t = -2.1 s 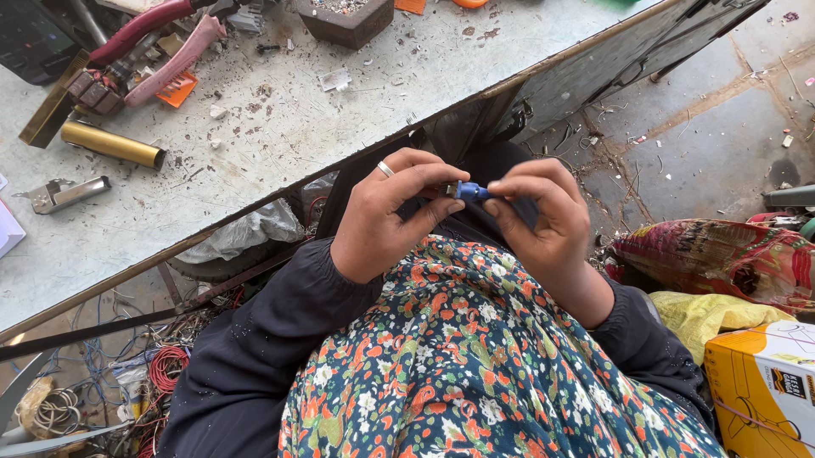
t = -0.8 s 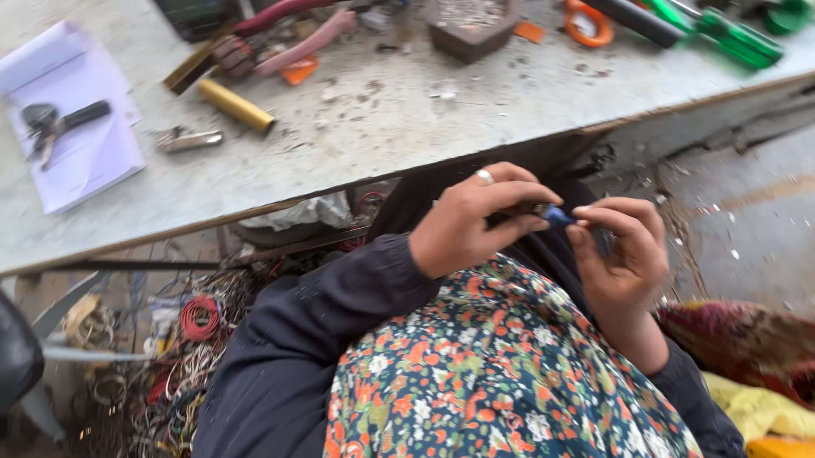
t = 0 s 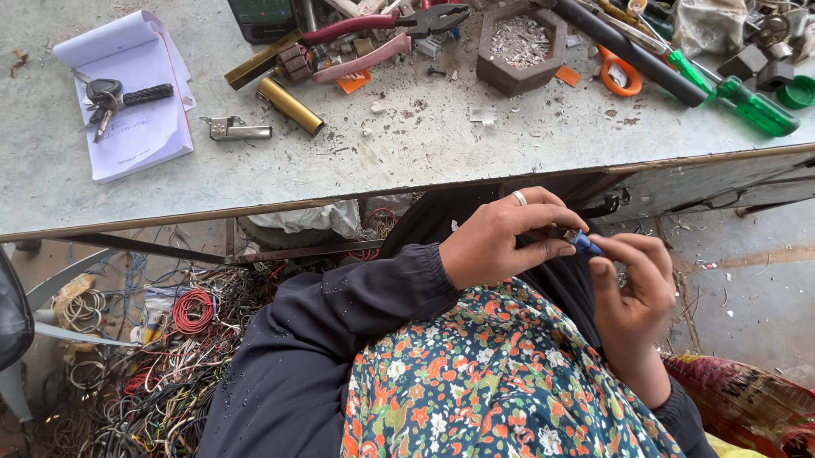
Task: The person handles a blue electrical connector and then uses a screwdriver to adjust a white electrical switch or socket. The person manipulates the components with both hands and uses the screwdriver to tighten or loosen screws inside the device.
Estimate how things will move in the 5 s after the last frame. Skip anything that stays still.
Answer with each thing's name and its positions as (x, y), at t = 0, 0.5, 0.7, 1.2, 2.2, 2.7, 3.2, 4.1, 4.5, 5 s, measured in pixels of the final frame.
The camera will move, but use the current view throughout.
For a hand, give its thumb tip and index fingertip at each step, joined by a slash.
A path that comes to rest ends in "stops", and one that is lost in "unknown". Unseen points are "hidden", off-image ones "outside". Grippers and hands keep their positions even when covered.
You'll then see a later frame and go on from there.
left hand: (569, 252)/(581, 226) (570, 256)/(586, 229) (568, 253)/(580, 228) (570, 252)/(584, 227) (567, 247)/(579, 224) (565, 249)/(579, 226) (579, 271)/(591, 235) (573, 269)/(585, 243) stops

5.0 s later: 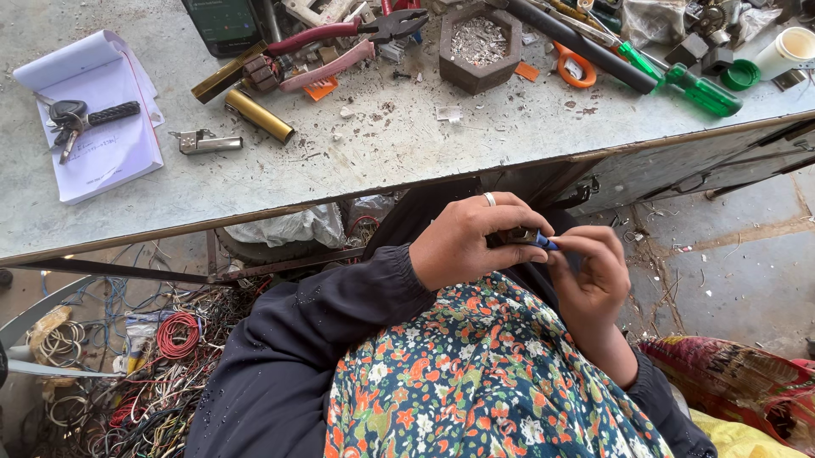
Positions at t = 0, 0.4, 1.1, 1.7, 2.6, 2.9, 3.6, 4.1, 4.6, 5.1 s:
blue VGA connector: (540, 239) (540, 238) (539, 240) (539, 238) (532, 241) (518, 209) (535, 228) (534, 225) (543, 232) (542, 234)
left hand: (539, 259)/(548, 231) (539, 257)/(549, 229) (539, 256)/(547, 231) (540, 257)/(550, 229) (532, 256)/(541, 232) (511, 213)/(520, 187) (527, 237)/(529, 211) (526, 238)/(526, 210) (531, 245)/(536, 219) (531, 246)/(535, 220)

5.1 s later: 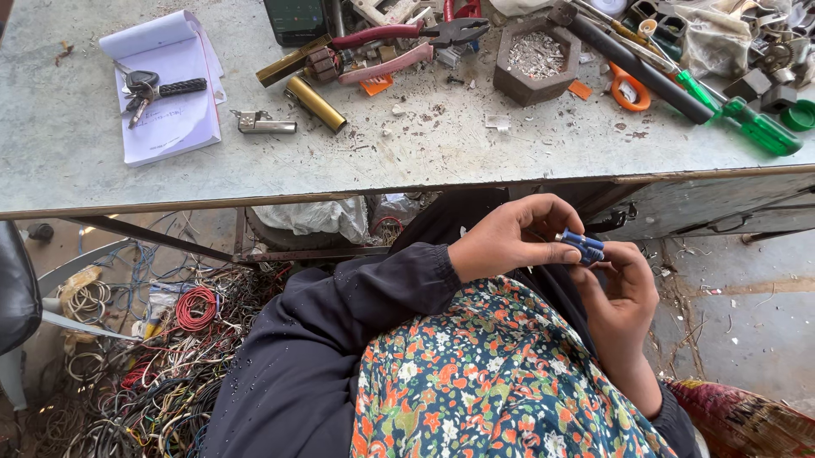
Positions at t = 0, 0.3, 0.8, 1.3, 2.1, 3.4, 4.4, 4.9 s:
blue VGA connector: (582, 247) (583, 246) (581, 242) (573, 238) (571, 236) (568, 236) (564, 236) (562, 243)
left hand: (571, 256)/(577, 232) (572, 255)/(577, 231) (571, 252)/(576, 227) (568, 243)/(571, 223) (565, 245)/(569, 221) (563, 243)/(567, 222) (562, 241)/(561, 220) (561, 245)/(563, 227)
right hand: (580, 270)/(595, 251) (579, 271)/(593, 252) (584, 266)/(589, 255) (580, 256)/(574, 255) (573, 262)/(582, 247) (585, 261)/(578, 246) (579, 256)/(562, 260) (581, 257)/(564, 257)

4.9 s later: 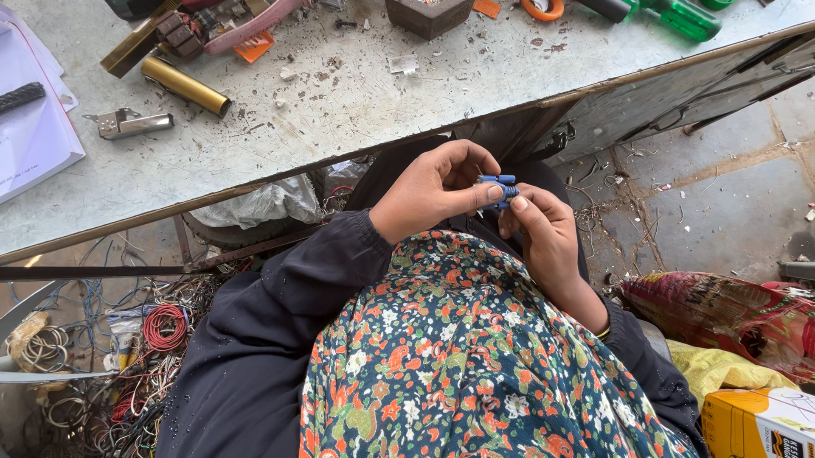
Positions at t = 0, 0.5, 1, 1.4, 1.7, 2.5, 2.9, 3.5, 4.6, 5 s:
blue VGA connector: (498, 188) (490, 196) (469, 218) (463, 245) (449, 264) (436, 234) (456, 221) (452, 217) (510, 207) (481, 223)
left hand: (494, 193)/(496, 172) (491, 212)/(497, 192) (468, 241)/(472, 209) (458, 265)/(455, 237) (453, 286)/(449, 259) (435, 247)/(434, 233) (437, 243)/(439, 201) (436, 236)/(440, 206) (425, 234)/(430, 207) (435, 244)/(438, 212)
right hand: (521, 199)/(504, 202) (497, 217)/(504, 217) (476, 235)/(482, 226) (470, 268)/(475, 245) (459, 274)/(466, 269) (450, 258)/(458, 236) (470, 225)/(462, 219) (470, 218)/(467, 200) (524, 200)/(514, 188) (496, 214)/(485, 205)

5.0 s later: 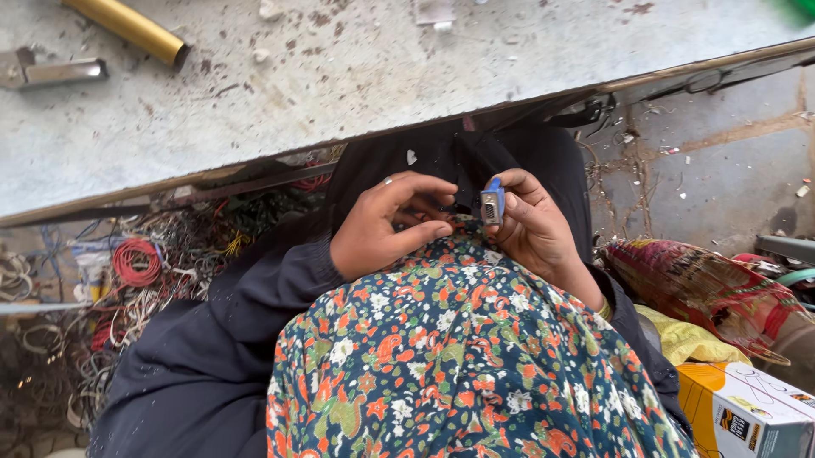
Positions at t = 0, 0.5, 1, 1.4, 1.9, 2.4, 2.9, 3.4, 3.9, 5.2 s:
blue VGA connector: (493, 204) (464, 221) (461, 210) (454, 207) (445, 208) (443, 214) (440, 236) (438, 211) (662, 253) hidden
left hand: (442, 229)/(449, 191) (448, 229)/(456, 200) (445, 226)/(444, 200) (448, 233)/(449, 191) (446, 223)/(448, 204) (442, 230)/(447, 204) (439, 266)/(434, 248) (436, 222)/(433, 207) (425, 216)/(435, 180) (342, 56)/(341, 14)
right hand: (511, 195)/(500, 183) (479, 207)/(463, 204) (478, 208)/(459, 199) (472, 216)/(468, 203) (461, 222)/(464, 213) (453, 236)/(458, 217) (447, 267)/(447, 246) (467, 239)/(464, 197) (653, 267)/(668, 250) (731, 304)/(727, 302)

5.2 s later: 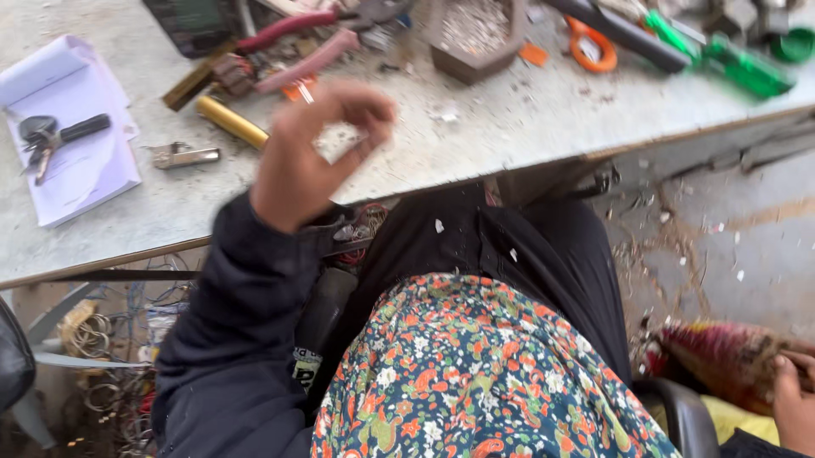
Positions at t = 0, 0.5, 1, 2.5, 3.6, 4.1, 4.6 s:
left hand: (384, 133)/(384, 108) outside (332, 4)/outside (332, 8)/outside outside outside outside
right hand: (781, 357)/(778, 355) (754, 113)/(756, 99) outside outside outside outside outside

